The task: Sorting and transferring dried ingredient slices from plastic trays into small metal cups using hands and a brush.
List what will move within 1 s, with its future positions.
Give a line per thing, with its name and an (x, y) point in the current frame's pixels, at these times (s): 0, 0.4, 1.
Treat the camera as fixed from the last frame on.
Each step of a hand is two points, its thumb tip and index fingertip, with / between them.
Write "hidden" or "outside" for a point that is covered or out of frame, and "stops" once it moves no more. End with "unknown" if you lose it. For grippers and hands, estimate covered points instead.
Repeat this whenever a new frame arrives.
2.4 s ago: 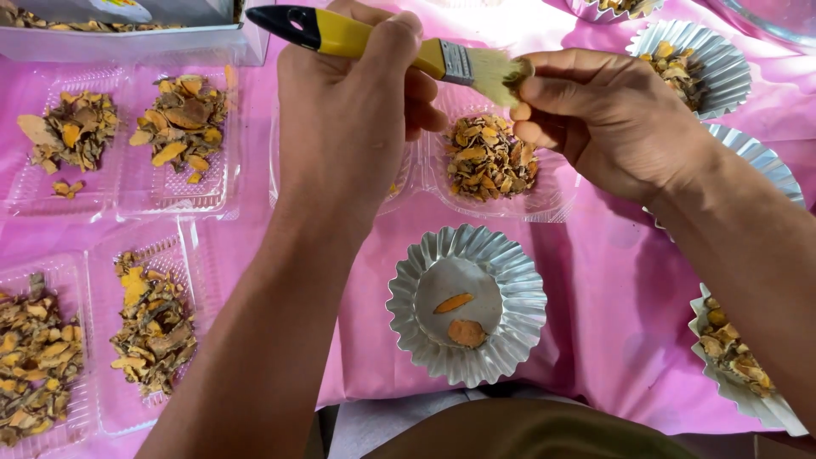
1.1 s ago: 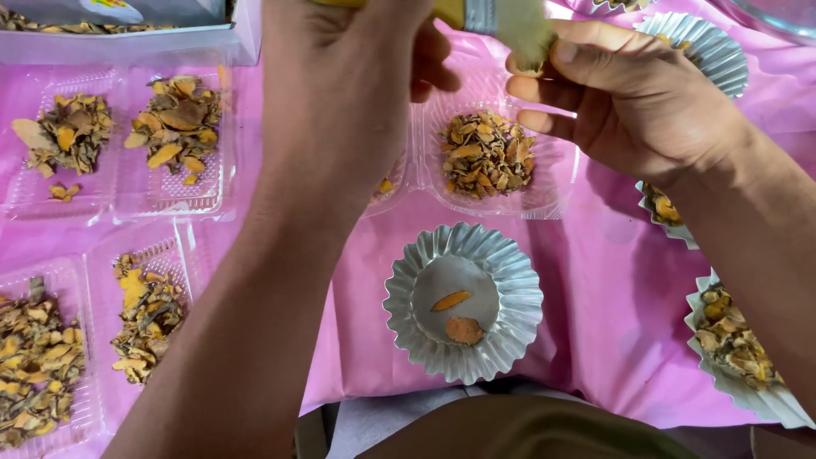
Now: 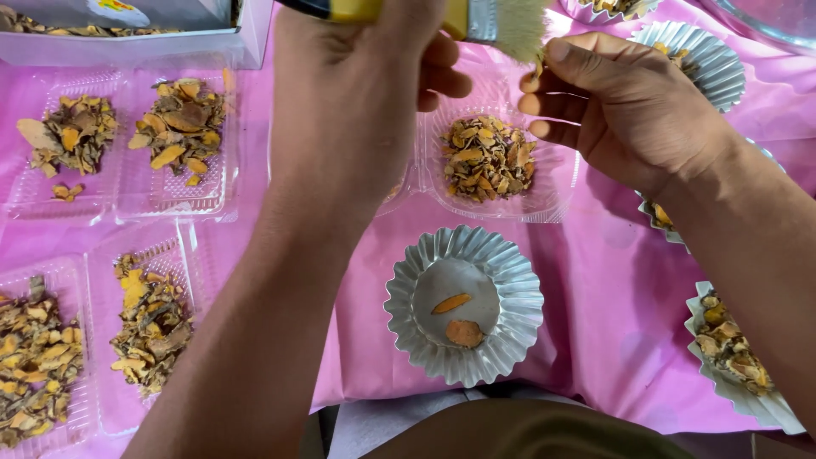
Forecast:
yellow-handled paintbrush: (414, 10) (413, 40) (385, 22)
round brown dried slice: (539, 61) (531, 85) (529, 86)
left hand: outside/(440, 57) (440, 21)/(465, 63) (408, 22)/(433, 63)
right hand: (554, 51)/(546, 64) (549, 70)/(541, 81) (550, 83)/(533, 73)

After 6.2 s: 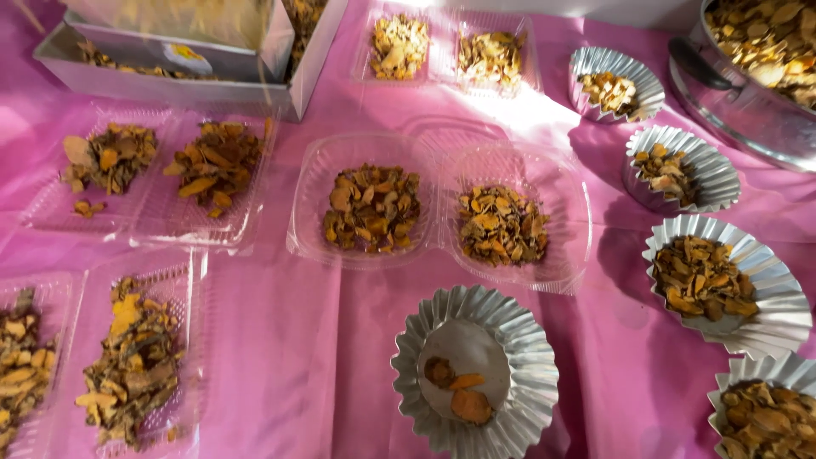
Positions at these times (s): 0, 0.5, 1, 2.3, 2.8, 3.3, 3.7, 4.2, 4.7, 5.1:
yellow-handled paintbrush: hidden hidden (156, 108) (309, 240) (428, 209) (440, 196) (450, 217) (459, 227) (469, 216) (456, 177)
dark brown dried slice: hidden hidden hidden (534, 206) (546, 214) (550, 203) (547, 219) (549, 217) (548, 206) (551, 190)
right hand: (690, 188)/(683, 183) (719, 198)/(710, 192) (698, 187)/(690, 180) (542, 213)/(536, 208) (555, 210)/(537, 209) (550, 204)/(539, 214) (539, 230)/(524, 229) (546, 222)/(527, 232) (545, 214)/(537, 210) (558, 196)/(543, 190)

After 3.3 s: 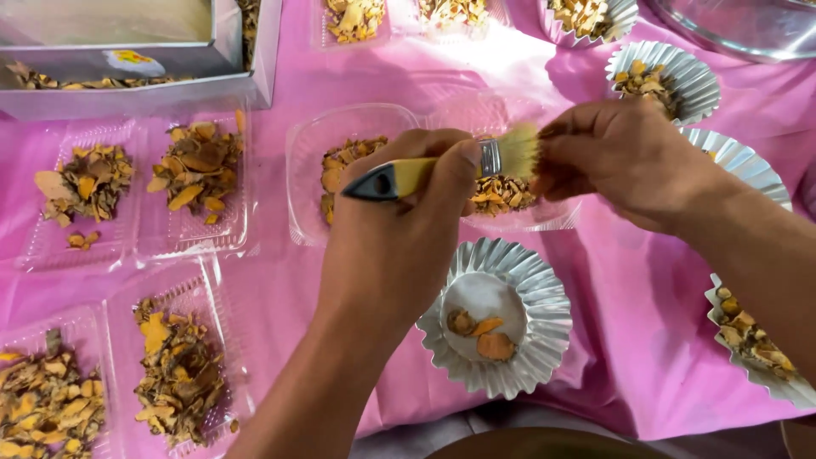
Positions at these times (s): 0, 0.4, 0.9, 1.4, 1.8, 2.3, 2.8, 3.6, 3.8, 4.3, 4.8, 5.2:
yellow-handled paintbrush: (440, 168) (451, 185) (461, 193) (469, 181) (450, 145) (470, 140) (457, 105) (399, 141) (386, 163) (382, 208) (373, 177) (394, 158)
dark brown dried slice: (541, 150) (539, 166) (541, 163) (537, 153) (537, 136) (555, 125) (546, 168) (523, 243) (503, 300) (450, 317) stops
left hand: (469, 151)/(485, 170) (474, 168)/(489, 188) (486, 174)/(496, 202) (491, 166)/(498, 191) (478, 133)/(483, 161) (477, 125)/(486, 156) (483, 93)/(500, 126) (412, 121)/(416, 146) (398, 142)/(405, 157) (391, 187)/(409, 206) (392, 158)/(404, 181) (419, 134)/(429, 170)
right hand: (540, 151)/(531, 162) (534, 178)/(518, 179) (538, 169)/(521, 182) (536, 161)/(528, 158) (546, 141)/(531, 138) (556, 138)/(537, 134) (576, 183)/(552, 164) (551, 236)/(532, 246) (523, 300)/(516, 290) (514, 168)/(506, 155) (483, 159)/(484, 169) (503, 131)/(498, 144)

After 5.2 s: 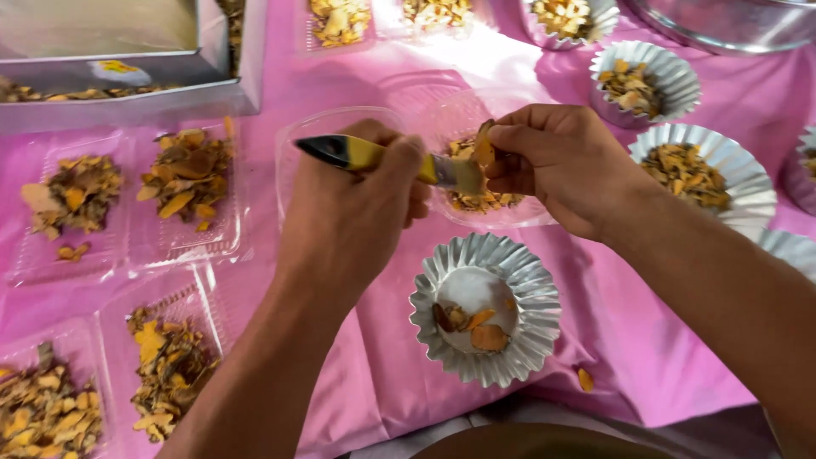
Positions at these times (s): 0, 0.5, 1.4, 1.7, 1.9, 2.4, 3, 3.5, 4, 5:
yellow-handled paintbrush: (388, 161) (415, 145) (402, 147) (396, 150) (422, 150) (389, 131) (427, 153) (445, 137) (411, 141) (329, 223)
orange-brown oval dried slice: (483, 145) (501, 138) (498, 153) (507, 141) (512, 141) (504, 134) (526, 143) (524, 126) (517, 124) (503, 331)
left hand: (411, 137)/(422, 172) (436, 118)/(452, 141) (423, 119)/(439, 137) (422, 124)/(432, 151) (434, 129)/(445, 154) (420, 112)/(430, 138) (444, 135)/(449, 158) (477, 119)/(485, 147) (435, 125)/(445, 156) (355, 187)/(370, 208)
right hand: (493, 131)/(488, 144) (509, 137)/(513, 153) (507, 135)/(493, 137) (511, 130)/(497, 130) (510, 132)/(502, 127) (513, 124)/(505, 126) (526, 116)/(529, 127) (531, 114)/(536, 118) (517, 112)/(519, 120) (491, 159)/(494, 169)

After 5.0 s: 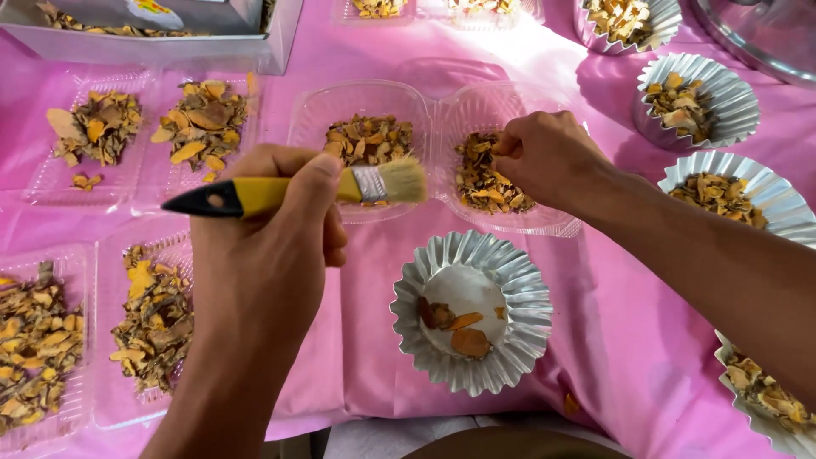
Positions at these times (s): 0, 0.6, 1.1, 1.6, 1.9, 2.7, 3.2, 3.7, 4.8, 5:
yellow-handled paintbrush: (296, 193) (402, 118) (446, 111) (438, 77) (462, 72) (452, 88) (321, 123) (360, 138) (444, 108) (444, 80)
thin curled dried slice: hidden (525, 119) (531, 96) (554, 119) (561, 113) (558, 116) (509, 332) stops
left hand: (329, 160)/(343, 185) (432, 93)/(445, 116) (466, 88)/(475, 114) (466, 65)/(477, 97) (493, 64)/(502, 89) (472, 65)/(480, 90) (346, 97)/(350, 123) (383, 116)/(387, 147) (476, 90)/(473, 114) (472, 70)/(468, 105)
right hand: (502, 160)/(504, 171) (539, 124)/(542, 136) (544, 114)/(538, 128) (558, 114)/(560, 118) (552, 120)/(563, 119) (553, 125)/(553, 113) (533, 234)/(524, 236) (511, 173)/(516, 189) (561, 117)/(562, 120) (564, 116)/(563, 116)

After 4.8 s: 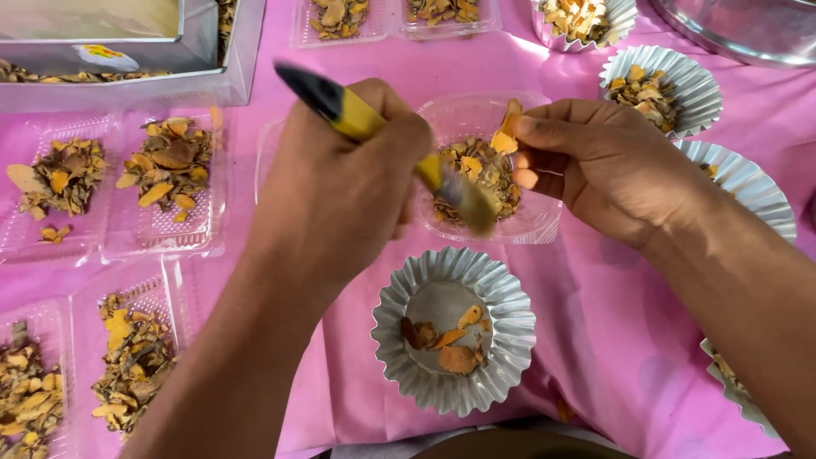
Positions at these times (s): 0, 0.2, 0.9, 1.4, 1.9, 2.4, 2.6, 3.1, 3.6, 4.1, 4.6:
yellow-handled paintbrush: (385, 143) (379, 117) (327, 151) (268, 153) (279, 168) (368, 151) (363, 144) (274, 182) (242, 188) (250, 190) (376, 151)
long orange dried slice: (507, 128) (510, 126) (513, 216) (462, 315) stops
small orange dried slice: hidden hidden hidden hidden hidden (495, 144) (521, 148) (494, 297) (453, 340) stops
small pale dried slice: hidden hidden hidden hidden hidden hidden hidden hidden hidden (477, 186) (503, 149)
left hand: (416, 121)/(414, 147) (407, 104)/(406, 139) (338, 126)/(359, 155) (282, 130)/(298, 152) (298, 146)/(310, 174) (394, 121)/(397, 157) (371, 113)/(382, 156) (275, 151)/(298, 177) (248, 164)/(273, 177) (262, 167)/(282, 184) (399, 127)/(413, 151)
right hand: (517, 129)/(519, 131) (520, 127)/(519, 128) (524, 215)/(508, 227) (497, 177)/(505, 185) (477, 171)/(481, 174) (512, 144)/(504, 150) (515, 153)/(504, 149) (506, 282)/(495, 292) (502, 220)/(494, 201) (482, 205)/(483, 206) (506, 155)/(496, 139)

